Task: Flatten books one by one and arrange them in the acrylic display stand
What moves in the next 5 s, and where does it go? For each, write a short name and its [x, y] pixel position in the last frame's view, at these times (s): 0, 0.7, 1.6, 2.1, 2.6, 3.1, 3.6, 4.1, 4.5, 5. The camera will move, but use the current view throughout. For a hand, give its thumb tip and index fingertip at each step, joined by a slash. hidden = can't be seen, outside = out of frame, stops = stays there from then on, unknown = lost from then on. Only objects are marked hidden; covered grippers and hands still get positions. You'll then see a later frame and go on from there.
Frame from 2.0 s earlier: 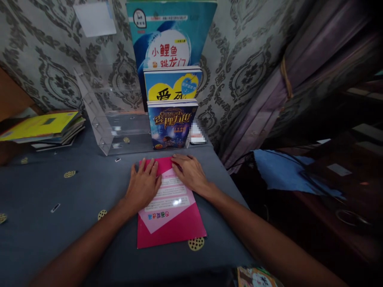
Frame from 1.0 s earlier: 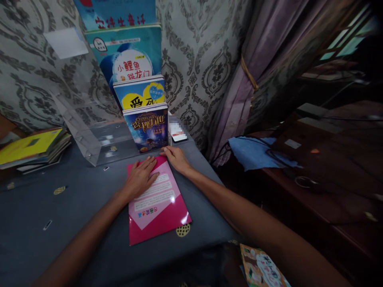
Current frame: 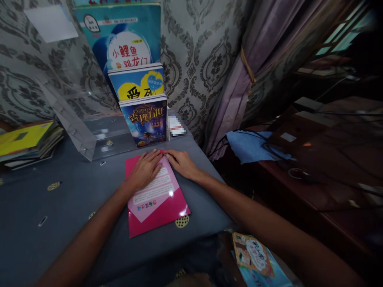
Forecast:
left hand: [161, 164]/[163, 154] [164, 171]/[169, 165] [166, 178]/[173, 172] [166, 179]/[172, 172] [166, 179]/[172, 173] [167, 179]/[172, 175] [167, 181]/[172, 176] [170, 186]/[174, 180] [177, 193]/[177, 182] [180, 197]/[178, 187]
right hand: [166, 155]/[159, 154] [168, 157]/[162, 157] [168, 157]/[162, 157] [166, 158]/[161, 160] [166, 166]/[159, 160] [166, 168]/[159, 161] [167, 171]/[161, 162] [168, 171]/[163, 165] [169, 169]/[163, 168] [169, 170]/[164, 172]

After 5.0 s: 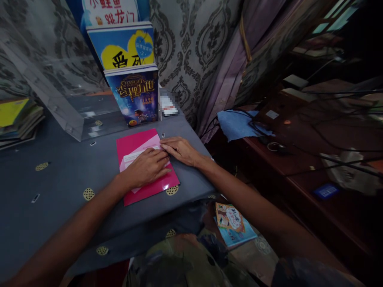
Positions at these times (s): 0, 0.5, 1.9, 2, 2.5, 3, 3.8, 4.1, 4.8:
left hand: [171, 170]/[170, 162] [171, 174]/[170, 166] [174, 200]/[177, 187] [174, 203]/[177, 189] [152, 210]/[158, 197] [124, 221]/[131, 208] [121, 218]/[132, 204] [121, 217]/[132, 203] [146, 160]/[149, 153]
right hand: [162, 146]/[157, 149] [165, 158]/[159, 155] [180, 190]/[169, 177] [181, 194]/[169, 182] [182, 197]/[169, 186] [180, 199]/[167, 186] [121, 186]/[112, 171] [129, 160]/[123, 148] [156, 139]/[150, 134]

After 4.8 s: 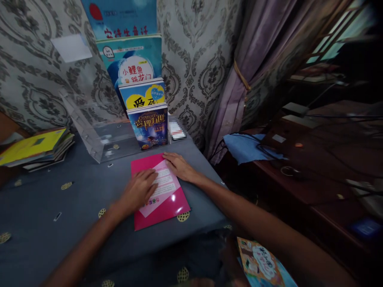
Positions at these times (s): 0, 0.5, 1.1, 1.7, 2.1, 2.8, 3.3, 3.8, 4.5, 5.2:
pink picture book: [157, 189] [157, 189] [155, 201] [155, 203] [143, 201] [133, 200] [133, 201] [134, 201] [133, 183] [133, 183]
left hand: [156, 183]/[159, 175] [161, 162]/[165, 158] [159, 166]/[162, 166] [162, 169]/[166, 165] [168, 178]/[166, 173] [157, 174]/[154, 178] [155, 173]/[153, 180] [142, 234]/[152, 198] [144, 210]/[147, 190] [147, 208]/[149, 198]
right hand: [165, 162]/[160, 157] [168, 161]/[161, 158] [169, 160]/[161, 156] [168, 163]/[159, 157] [168, 162]/[159, 158] [167, 163]/[157, 158] [168, 162]/[157, 156] [160, 172]/[152, 167] [144, 165]/[140, 159] [157, 192]/[149, 184]

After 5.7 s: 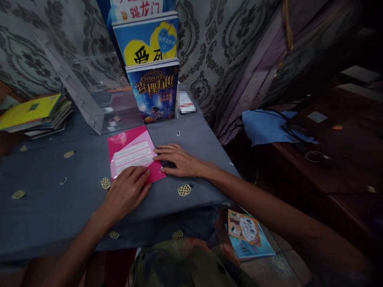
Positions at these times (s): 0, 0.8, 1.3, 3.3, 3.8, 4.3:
pink picture book: [135, 156] [131, 158] [135, 178] [133, 149] [128, 139] [108, 141]
left hand: [149, 182]/[151, 173] [148, 186]/[153, 168] [148, 222]/[147, 188] unknown
right hand: [160, 169]/[152, 160] [166, 183]/[156, 180] [173, 214]/[162, 206] [152, 146]/[153, 143] [144, 142]/[146, 138] [122, 141]/[124, 136]

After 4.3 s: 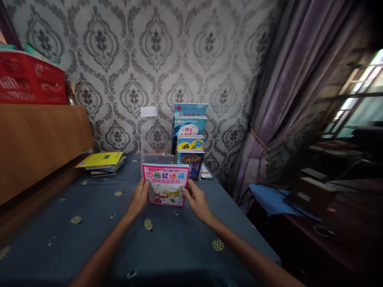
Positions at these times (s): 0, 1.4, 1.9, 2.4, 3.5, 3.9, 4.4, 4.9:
pink picture book: [166, 186] [153, 106] [156, 112] [157, 115] [159, 122] [159, 122] [159, 122] hidden
left hand: [150, 179]/[152, 179] [137, 106]/[137, 108] [142, 110]/[143, 109] [145, 110]/[147, 110] [150, 119]/[150, 118] stops

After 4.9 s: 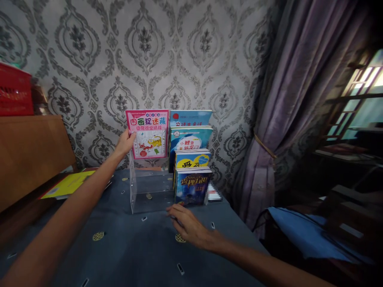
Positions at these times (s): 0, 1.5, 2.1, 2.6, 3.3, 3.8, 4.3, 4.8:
yellow book with red spine: [69, 184] [69, 184] [79, 182] [81, 206] [106, 270] [146, 264] [166, 265] [163, 260]
right hand: [174, 220]/[164, 217] [175, 234]/[168, 230] [169, 238]/[164, 241] [170, 241]/[163, 243] [170, 242]/[162, 243] [172, 241]/[163, 239] [162, 252]/[154, 241] outside

